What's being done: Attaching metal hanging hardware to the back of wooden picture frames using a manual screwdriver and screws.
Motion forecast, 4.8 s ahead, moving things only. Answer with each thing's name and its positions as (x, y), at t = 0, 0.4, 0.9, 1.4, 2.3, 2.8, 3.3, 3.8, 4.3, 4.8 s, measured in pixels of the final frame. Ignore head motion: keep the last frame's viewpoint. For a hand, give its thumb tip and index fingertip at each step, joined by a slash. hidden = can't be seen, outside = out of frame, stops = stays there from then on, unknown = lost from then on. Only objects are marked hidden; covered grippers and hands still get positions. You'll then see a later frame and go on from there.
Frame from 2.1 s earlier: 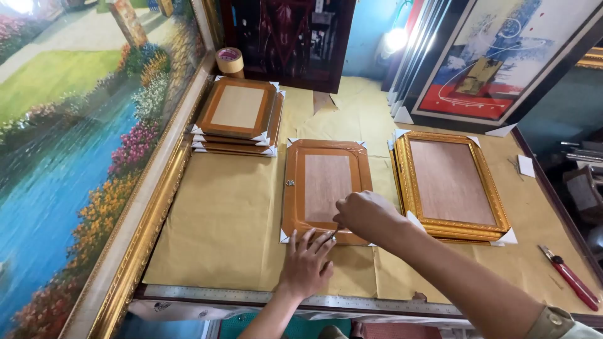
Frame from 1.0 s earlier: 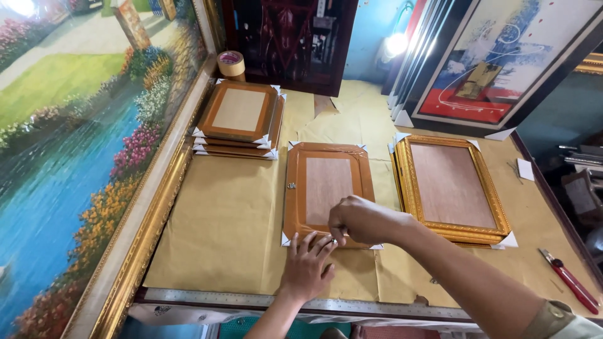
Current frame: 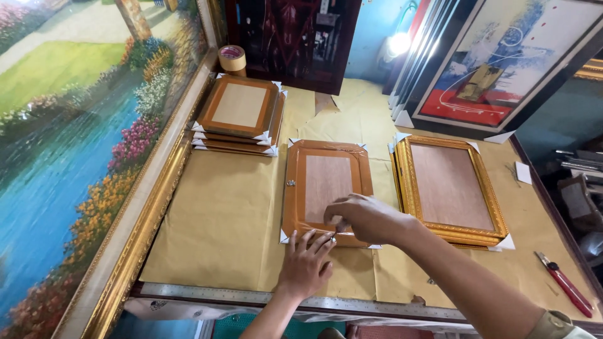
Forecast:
screwdriver with red and clear handle: (339, 227) (339, 227) (345, 224) (342, 222) (342, 230) (341, 228) (353, 232) (352, 242) (342, 241) (340, 239)
right hand: (360, 218)/(330, 227) (353, 225)/(345, 219) (337, 237)/(337, 184) (346, 220)/(347, 219) (342, 225)/(346, 212) (336, 234)/(332, 213) (341, 240)/(344, 233) (330, 246)/(336, 239) (324, 241)/(332, 248) (303, 254)/(322, 215)

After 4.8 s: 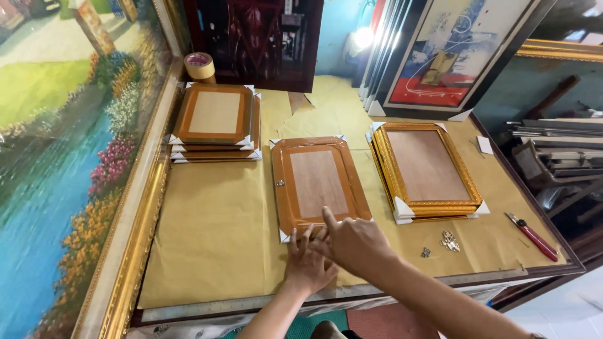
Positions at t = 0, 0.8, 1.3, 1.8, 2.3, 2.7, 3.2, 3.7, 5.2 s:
screwdriver with red and clear handle: (339, 230) (335, 227) (366, 220) (357, 253) (350, 253) (339, 252) (339, 252) (339, 252) (360, 220)
left hand: (343, 262)/(338, 231) (343, 261)/(338, 230) (342, 263)/(339, 232) (333, 230)/(336, 222) (344, 221)/(340, 222) (400, 237)/(396, 243) (458, 259)/(453, 261) (438, 252)/(436, 252) (339, 241)/(330, 218)
right hand: (314, 248)/(325, 208) (346, 223)/(331, 213) (383, 226)/(376, 217) (377, 262)/(372, 248) (373, 258)/(367, 247) (399, 246)/(396, 236) (461, 254)/(459, 248) (441, 253)/(440, 250) (384, 215)/(387, 213)

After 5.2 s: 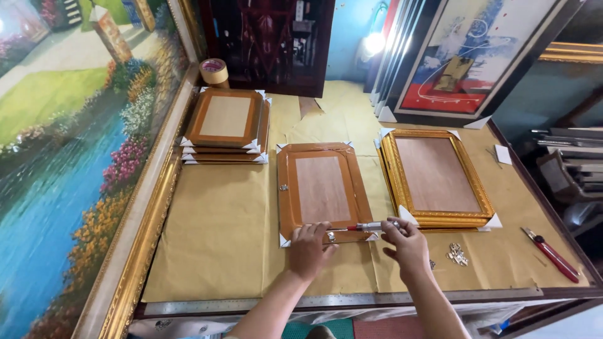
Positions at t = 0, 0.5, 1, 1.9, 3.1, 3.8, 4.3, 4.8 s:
brown taped picture frame with metal hangers: (322, 191) (322, 191) (322, 191) (327, 195) (315, 210) (323, 199) stops
screwdriver with red and clear handle: (364, 227) (401, 228) (483, 258) (386, 255) (390, 209) (363, 216) (359, 235) (357, 239)
left hand: (339, 246)/(330, 223) (347, 240)/(348, 243) (457, 257)/(455, 258) (319, 221)/(304, 201) (316, 262)/(307, 237) (331, 267)/(325, 233) stops
right hand: (383, 223)/(387, 221) (431, 247)/(420, 249) (520, 285)/(496, 281) (386, 269)/(376, 261) (375, 229)/(376, 224) (371, 238)/(368, 229) (368, 240)/(369, 232) (365, 240)/(369, 237)

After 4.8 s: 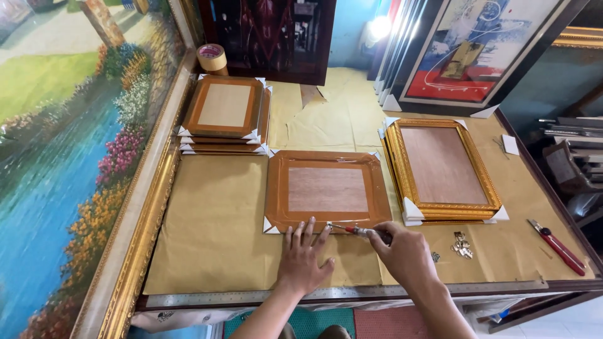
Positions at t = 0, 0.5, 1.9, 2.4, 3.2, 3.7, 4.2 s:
screwdriver with red and clear handle: (360, 232) (357, 229) (346, 216) (348, 216) (339, 214) (341, 208) (336, 211)
right hand: (370, 235)/(374, 232) (363, 230)/(370, 233) (340, 210)/(359, 219) (345, 219)/(347, 218) (353, 213)/(345, 220) (323, 188)/(358, 185) (335, 216)/(339, 209)

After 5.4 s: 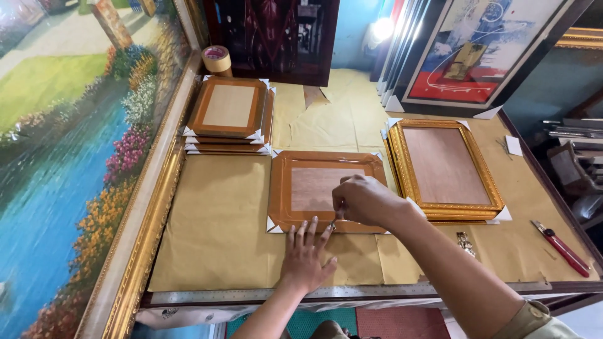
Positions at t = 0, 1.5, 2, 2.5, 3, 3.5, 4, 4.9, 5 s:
right hand: (342, 213)/(339, 214) (322, 193)/(356, 179) (340, 213)/(332, 219) (325, 202)/(355, 201) (340, 215)/(337, 221) (331, 195)/(355, 205) (348, 218)/(348, 212) (345, 206)/(344, 193) (346, 213)/(343, 191)

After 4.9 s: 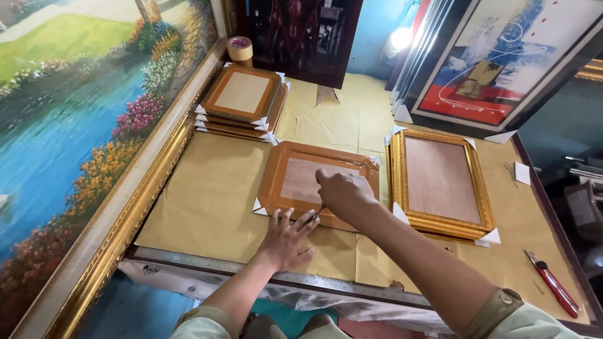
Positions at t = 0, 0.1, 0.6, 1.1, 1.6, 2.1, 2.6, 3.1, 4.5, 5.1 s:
screwdriver with red and clear handle: (322, 206) (322, 208) (324, 199) (317, 198) (311, 201) (320, 198) (313, 205) (314, 200) (318, 199) (316, 192)
right hand: (323, 195)/(325, 183) (323, 202)/(324, 181) (317, 205)/(322, 171) (314, 200)/(319, 193) (306, 202)/(324, 162) (322, 196)/(319, 194) (294, 208)/(315, 172) (313, 199)/(314, 193) (323, 183)/(334, 185) (312, 208)/(318, 146)

